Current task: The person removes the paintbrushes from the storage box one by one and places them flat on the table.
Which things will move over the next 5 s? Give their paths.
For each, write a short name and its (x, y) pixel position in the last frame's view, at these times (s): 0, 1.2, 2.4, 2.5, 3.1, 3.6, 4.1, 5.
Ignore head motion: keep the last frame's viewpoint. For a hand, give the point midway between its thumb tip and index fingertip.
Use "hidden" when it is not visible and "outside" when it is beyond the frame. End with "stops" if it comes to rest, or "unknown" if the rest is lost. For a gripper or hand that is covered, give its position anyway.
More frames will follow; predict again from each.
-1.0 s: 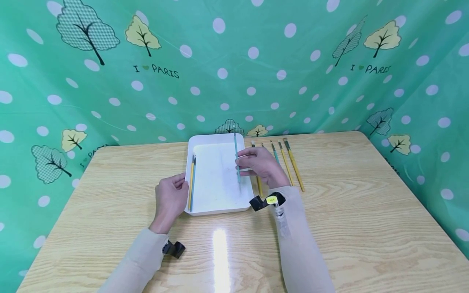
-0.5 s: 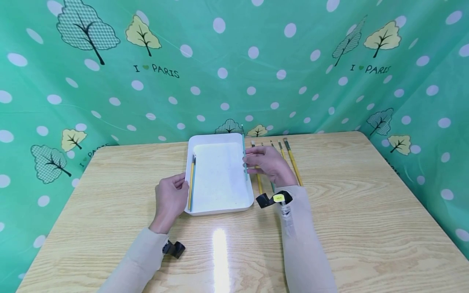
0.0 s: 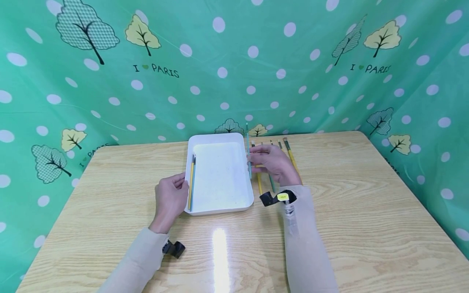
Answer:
teal thin paintbrush: (249, 152) (267, 152) (290, 153) (292, 154) (299, 156) (303, 159) (303, 162) (303, 163)
right hand: (246, 155) (265, 154) (289, 156) (292, 156) (301, 160) (305, 164) (304, 167) (305, 168)

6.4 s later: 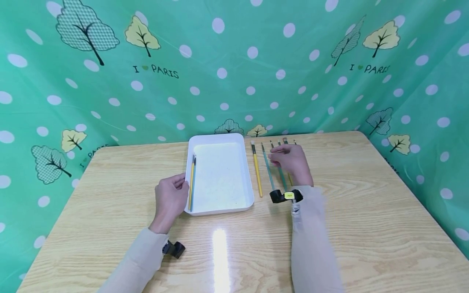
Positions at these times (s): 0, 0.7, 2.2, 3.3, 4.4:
right hand: (269, 154) (241, 159) (193, 185) (186, 194) (187, 192)

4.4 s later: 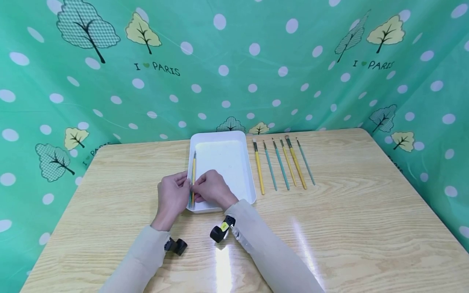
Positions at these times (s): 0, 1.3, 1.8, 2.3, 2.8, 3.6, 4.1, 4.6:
yellow pointed paintbrush: (193, 178) (205, 170) (216, 168) (224, 164) (231, 161) (245, 156) (255, 153) (264, 150)
right hand: (189, 190) (202, 178) (213, 176) (220, 173) (227, 170) (243, 163) (253, 159) (262, 158)

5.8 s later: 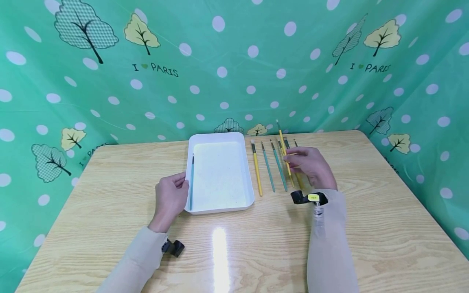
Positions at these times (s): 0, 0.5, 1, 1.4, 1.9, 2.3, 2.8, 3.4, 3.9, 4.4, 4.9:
yellow pointed paintbrush: (284, 148) (293, 148) (302, 150) (309, 152) (313, 154) (313, 156) (312, 158) stops
right hand: (283, 156) (293, 155) (302, 157) (309, 158) (315, 162) (316, 164) (315, 165) (315, 166) (315, 165) (309, 159) (293, 155)

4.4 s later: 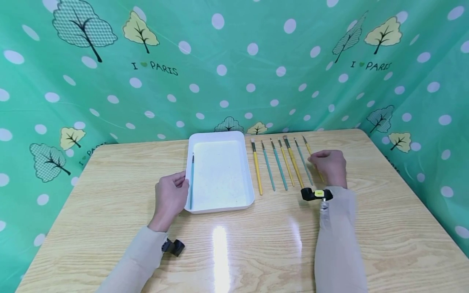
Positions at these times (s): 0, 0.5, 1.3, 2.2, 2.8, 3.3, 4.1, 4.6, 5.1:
right hand: (309, 158) (293, 154) (255, 156) (213, 176) (197, 182) (190, 185) (187, 189) (185, 191) (190, 186)

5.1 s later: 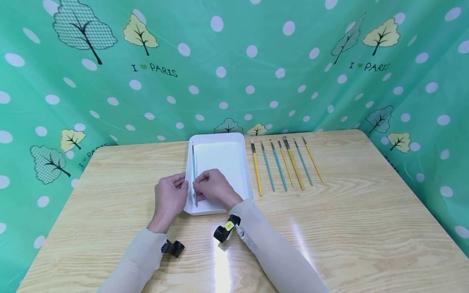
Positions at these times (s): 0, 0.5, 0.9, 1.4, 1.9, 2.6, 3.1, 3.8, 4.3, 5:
teal paintbrush with dark ferrule: (195, 174) (200, 170) (203, 168) (208, 164) (217, 159) (227, 155) (237, 153) (248, 150) (254, 148) (264, 146)
right hand: (190, 187) (196, 181) (199, 179) (205, 176) (214, 169) (224, 163) (233, 160) (246, 157) (253, 154) (262, 152)

